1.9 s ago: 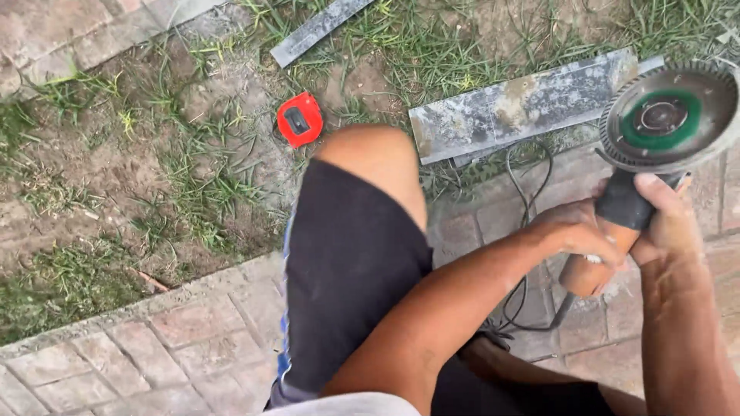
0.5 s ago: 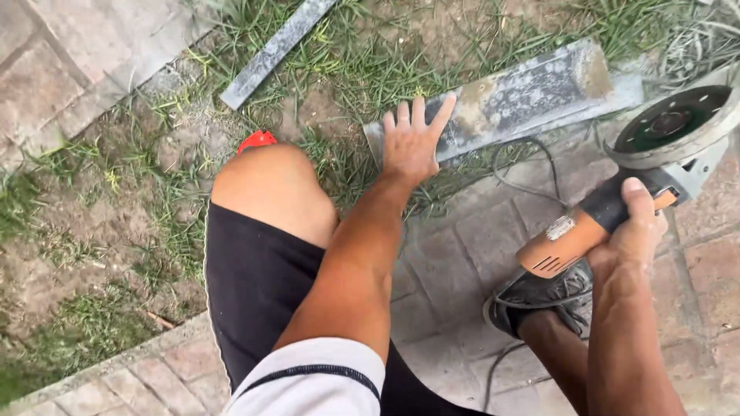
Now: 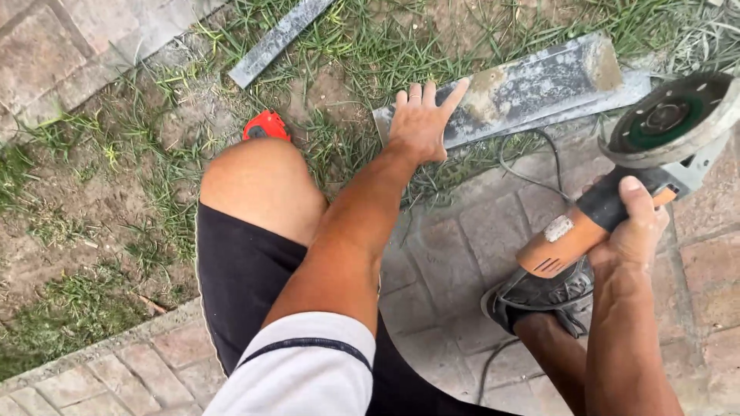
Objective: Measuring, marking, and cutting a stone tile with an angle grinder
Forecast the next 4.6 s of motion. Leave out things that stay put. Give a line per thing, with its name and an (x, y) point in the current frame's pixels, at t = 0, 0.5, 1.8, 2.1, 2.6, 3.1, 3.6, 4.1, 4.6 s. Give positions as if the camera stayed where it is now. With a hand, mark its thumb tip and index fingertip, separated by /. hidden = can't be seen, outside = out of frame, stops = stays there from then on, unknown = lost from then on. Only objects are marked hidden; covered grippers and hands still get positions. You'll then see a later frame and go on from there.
orange and black angle grinder: (631, 187) (631, 181) (578, 177) (559, 150) (539, 94) (517, 93) (514, 97) (521, 108) (501, 119)
wide mottled grey stone tile: (498, 98) (502, 105) (485, 45) stops
narrow grey stone strip: (549, 118) (552, 119) (494, 90) stops
left hand: (440, 158)/(463, 80) (400, 137)/(379, 151) (458, 113)/(425, 96) (546, 235)/(535, 176) (519, 206)/(495, 148) (519, 201)/(488, 149) (515, 194)/(485, 147) (346, 100)/(336, 84) (384, 77)/(379, 67)
right hand: (625, 187)/(623, 182) (628, 178)/(630, 179) (578, 172)/(576, 168) (570, 152)/(563, 134) (597, 83)/(528, 91) (547, 79)/(503, 94) (547, 67)/(505, 94) (554, 81)/(505, 110) (533, 96)/(498, 114)

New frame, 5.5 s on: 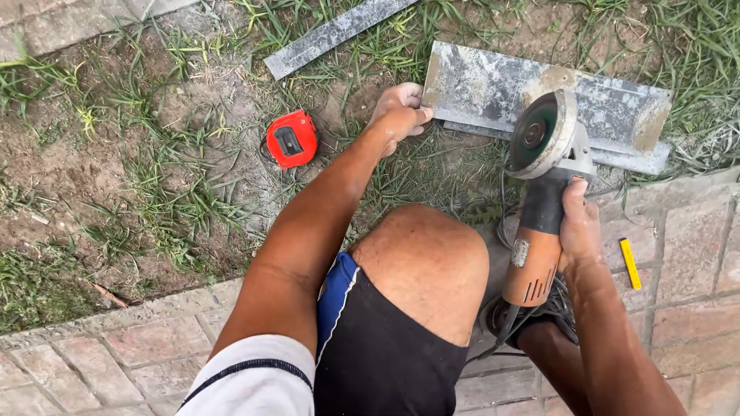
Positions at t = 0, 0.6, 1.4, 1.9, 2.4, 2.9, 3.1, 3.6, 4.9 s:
orange and black angle grinder: (546, 194) (542, 193) (538, 194) (536, 195) (536, 194) (535, 195) (535, 195) (537, 192) (537, 179)
right hand: (577, 180)/(542, 199) (571, 174)/(535, 194) (566, 176)/(533, 196) (564, 176)/(532, 198) (563, 177)/(531, 198) (562, 177)/(530, 198) (562, 179)/(531, 198) (564, 174)/(533, 195) (565, 160)/(532, 182)

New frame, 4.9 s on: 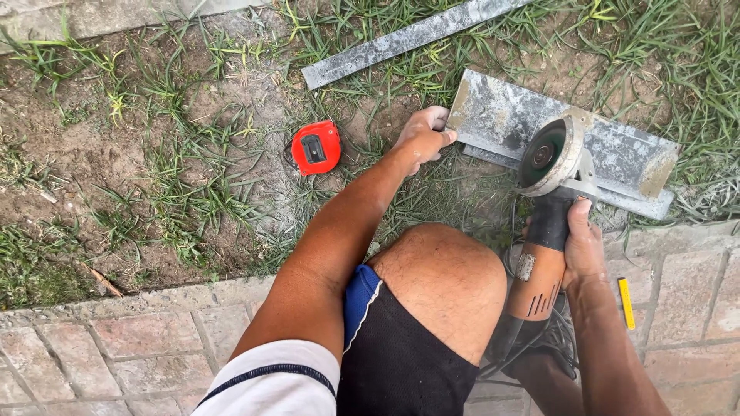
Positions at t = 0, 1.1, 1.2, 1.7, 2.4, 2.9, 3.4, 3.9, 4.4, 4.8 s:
orange and black angle grinder: (550, 213) (553, 204) (553, 203) (555, 199) (557, 194) (560, 189) (562, 184) (564, 177) (565, 173) (566, 170)
right hand: (580, 198)/(544, 214) (582, 188)/(548, 206) (582, 187)/(547, 205) (586, 182)/(549, 200) (591, 178)/(551, 191) (594, 172)/(552, 187) (596, 165)/(552, 184) (599, 158)/(557, 176) (601, 153)/(558, 171) (602, 151)/(560, 169)

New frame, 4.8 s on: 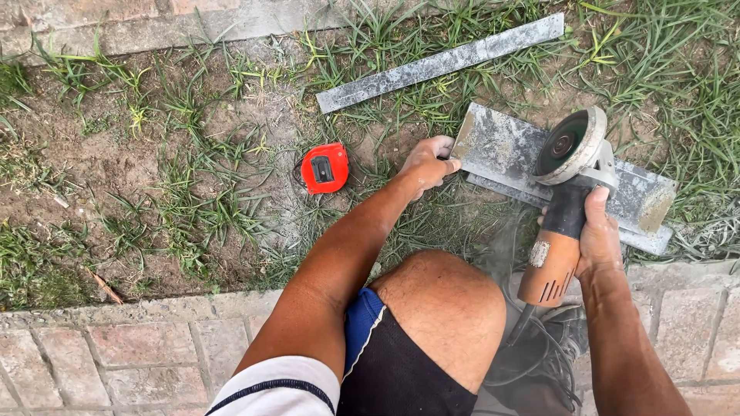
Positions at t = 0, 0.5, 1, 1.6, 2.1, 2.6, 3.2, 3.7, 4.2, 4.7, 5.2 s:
orange and black angle grinder: (567, 203) (567, 203) (564, 205) (562, 211) (556, 225) (552, 236) (549, 240) (547, 240) (548, 239) (550, 233) (554, 223)
right hand: (601, 188)/(561, 202) (602, 186)/(559, 202) (601, 187)/(558, 204) (598, 195)/(557, 211) (591, 212)/(551, 225) (584, 223)/(547, 235) (579, 229)/(544, 239) (578, 229)/(546, 237) (579, 227)/(543, 240) (581, 220)/(544, 234) (586, 206)/(559, 222)

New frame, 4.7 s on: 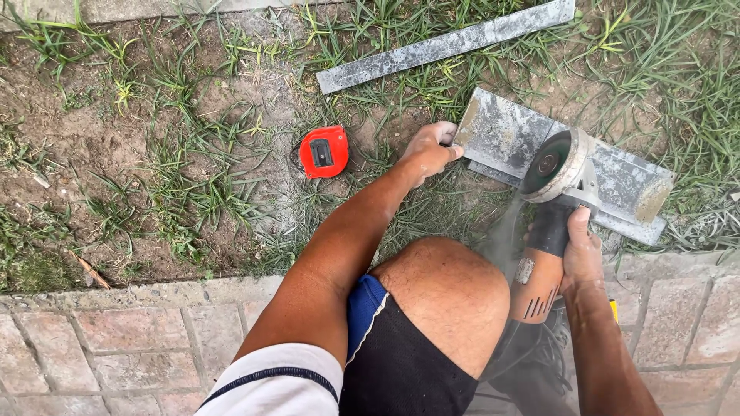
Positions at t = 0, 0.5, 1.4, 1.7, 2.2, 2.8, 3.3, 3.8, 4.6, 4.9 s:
orange and black angle grinder: (550, 221) (554, 211) (564, 195) (568, 189) (571, 180) (567, 187) (563, 195) (558, 207) (551, 221) (549, 224)
right hand: (582, 208)/(543, 222) (588, 195)/(558, 210) (598, 177)/(559, 195) (602, 171)/(563, 191) (607, 161)/(568, 181) (603, 169)/(563, 186) (598, 177)/(559, 194) (591, 190)/(551, 208) (582, 209)/(549, 219) (580, 210)/(545, 222)

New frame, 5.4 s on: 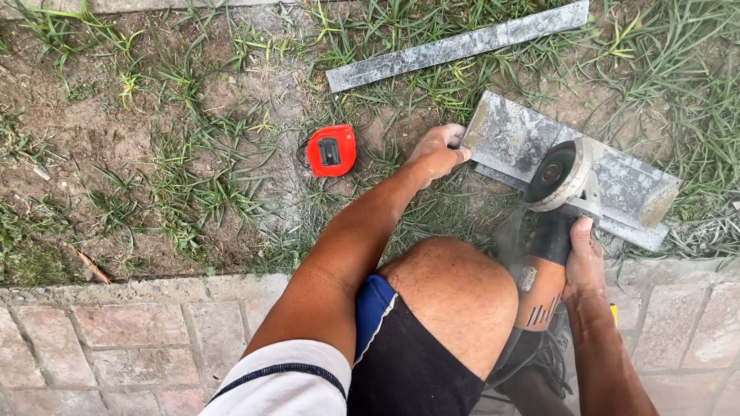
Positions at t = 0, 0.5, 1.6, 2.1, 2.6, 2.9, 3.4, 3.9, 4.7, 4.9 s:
orange and black angle grinder: (554, 229) (552, 227) (561, 210) (570, 196) (582, 212) (566, 223) (564, 234) (555, 232) (679, 250) (738, 303)
wide mottled grey stone tile: (569, 158) (568, 158) (569, 159) (567, 157) (567, 158) (566, 158) (608, 175) stops
left hand: (470, 154)/(465, 130) (469, 154)/(464, 130) (469, 154)/(463, 130) (468, 155)/(463, 130) (467, 155)/(466, 135) (465, 156)/(464, 135) (458, 148)/(461, 139) (451, 145)/(451, 132) (503, 142)/(499, 133) (599, 178)/(613, 152)
right hand: (585, 217)/(549, 228) (582, 216)/(548, 228) (596, 194)/(574, 211) (602, 178)/(566, 201) (621, 202)/(572, 206) (601, 211)/(562, 221) (600, 224)/(562, 235) (585, 216)/(556, 232) outside/(672, 234) outside/(725, 276)

